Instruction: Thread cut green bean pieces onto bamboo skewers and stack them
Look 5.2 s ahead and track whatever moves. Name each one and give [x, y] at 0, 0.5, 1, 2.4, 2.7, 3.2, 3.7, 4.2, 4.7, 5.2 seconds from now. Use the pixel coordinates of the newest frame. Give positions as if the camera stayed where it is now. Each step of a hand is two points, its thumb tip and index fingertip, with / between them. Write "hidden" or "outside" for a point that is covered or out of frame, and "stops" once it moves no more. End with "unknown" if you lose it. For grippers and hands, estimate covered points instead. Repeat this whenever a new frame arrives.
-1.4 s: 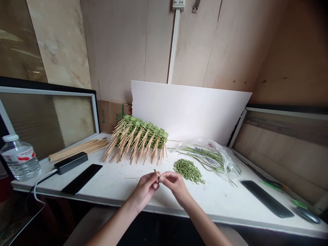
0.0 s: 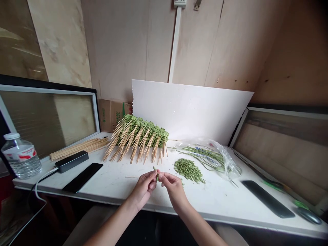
bamboo skewer with green bean pieces: [137, 177] [137, 177] [137, 177] [137, 177] [137, 177] [137, 177] [137, 177] [137, 177] [137, 177] [151, 177]
cut green bean piece: [156, 172] [156, 171] [156, 171] [145, 161] [147, 164] [147, 164] [154, 170] [159, 176] [162, 174] [178, 162]
cut green bean piece: [158, 177] [158, 176] [158, 177] [155, 179] [156, 187] [155, 190] stops
left hand: [156, 172]/[159, 175] [155, 170]/[156, 175] [155, 169]/[154, 179] [145, 160]/[146, 162] [147, 161]/[148, 164] [148, 163]/[146, 167] [154, 169]/[153, 177] [159, 178]/[157, 186] [155, 170]/[157, 181] [142, 175]/[142, 180]
right hand: [160, 174]/[157, 179] [161, 174]/[158, 176] [160, 175]/[157, 176] [155, 179]/[155, 181] [157, 186]/[156, 186] [155, 189]/[156, 190] [165, 172]/[161, 170] [168, 177]/[155, 175] [164, 177]/[162, 177] [178, 163]/[175, 161]

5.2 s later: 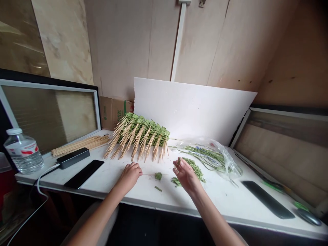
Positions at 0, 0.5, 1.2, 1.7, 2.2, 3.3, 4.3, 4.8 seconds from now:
bamboo skewer with green bean pieces: [152, 175] [154, 160] [159, 163] [159, 163] [158, 163] [156, 160] [152, 157] [155, 163]
cut green bean piece: [179, 161] [182, 159] [179, 162] [175, 163] [173, 165] hidden hidden hidden
cut green bean piece: [158, 189] [158, 189] [158, 189] [158, 189] [158, 189] [158, 189] [171, 164] [176, 163]
left hand: [143, 173]/[142, 178] [139, 163]/[140, 165] [144, 165]/[145, 166] [144, 165]/[146, 166] [143, 165]/[146, 167] [141, 164]/[144, 164] [137, 162]/[138, 163] [138, 165]/[140, 165]
right hand: [180, 162]/[176, 160] [184, 159]/[183, 160] [181, 160]/[182, 160] [181, 161]/[181, 161] [180, 162]/[180, 162] [170, 166]/[170, 163] [172, 165]/[171, 164] [178, 163]/[176, 161]

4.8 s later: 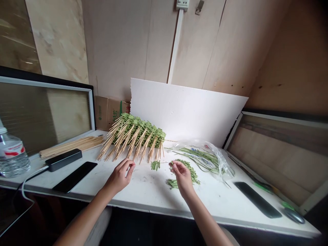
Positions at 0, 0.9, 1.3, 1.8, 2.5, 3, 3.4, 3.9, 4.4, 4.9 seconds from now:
bamboo skewer with green bean pieces: [150, 165] [151, 166] [152, 166] [152, 166] [153, 166] [154, 166] [156, 168] [155, 168] [158, 169] [155, 167]
left hand: [133, 166]/[135, 167] [134, 167]/[136, 168] [134, 167]/[136, 168] [135, 168]/[137, 169] [136, 169]/[139, 170] [138, 169]/[141, 169] [140, 172]/[143, 172] [139, 171]/[142, 172] [141, 172]/[145, 172] [138, 171]/[140, 172]
right hand: [173, 164]/[171, 163] [173, 164]/[171, 161] [172, 165]/[169, 163] [172, 163]/[170, 162] [173, 163]/[171, 162] [173, 163]/[171, 163] [174, 164]/[171, 164] [172, 165]/[169, 165] [169, 166]/[166, 166] [174, 165]/[173, 167]

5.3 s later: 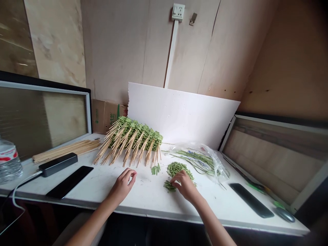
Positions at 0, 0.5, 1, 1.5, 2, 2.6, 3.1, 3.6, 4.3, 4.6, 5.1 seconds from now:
bamboo skewer with green bean pieces: [151, 170] [152, 172] [156, 178] [159, 179] [159, 179] [160, 179] [162, 180] [162, 180] [160, 175] [160, 175] [162, 178]
cut green bean piece: [171, 183] [175, 174] [176, 177] [177, 178] [174, 178] [173, 179] [173, 179] [174, 178] hidden hidden hidden
cut green bean piece: hidden hidden hidden hidden hidden hidden hidden hidden hidden [174, 185] [178, 175]
left hand: [135, 175]/[136, 176] [135, 176]/[136, 177] [139, 181]/[140, 183] [143, 181]/[144, 183] stops
right hand: [173, 183]/[170, 184] [175, 173]/[174, 172] [178, 176]/[176, 175] [180, 176]/[177, 175] [180, 176]/[176, 175] [179, 176]/[175, 176] [178, 176]/[176, 176] [177, 177]/[175, 178] [174, 184]/[172, 182] [174, 185]/[170, 185] [180, 174]/[177, 174]

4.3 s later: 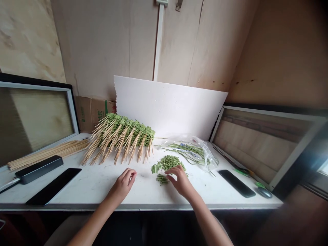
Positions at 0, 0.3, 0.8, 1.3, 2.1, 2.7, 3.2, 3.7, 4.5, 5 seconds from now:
cut green bean piece: hidden [166, 178] [169, 167] [167, 169] [165, 170] [165, 169] [164, 169] hidden hidden hidden
right hand: [165, 176]/[164, 175] [166, 177]/[162, 178] [171, 167]/[169, 167] [171, 167]/[167, 167] [169, 168]/[167, 167] [169, 166]/[166, 167] [166, 169]/[164, 169] [165, 175]/[164, 173] [172, 166]/[169, 167] [172, 167]/[168, 167]

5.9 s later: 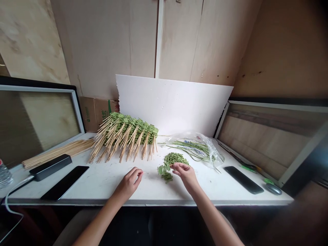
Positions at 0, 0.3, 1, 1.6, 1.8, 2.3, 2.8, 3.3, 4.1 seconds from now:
cut green bean piece: hidden hidden hidden hidden hidden [169, 174] [169, 174] [171, 168] [173, 164]
right hand: [176, 165]/[174, 165] [175, 166]/[173, 167] [171, 168]/[170, 168] [171, 169]/[169, 171] [171, 169]/[170, 171] [171, 176]/[168, 175] [171, 174]/[170, 178] [172, 168]/[171, 168] [176, 162]/[173, 162]

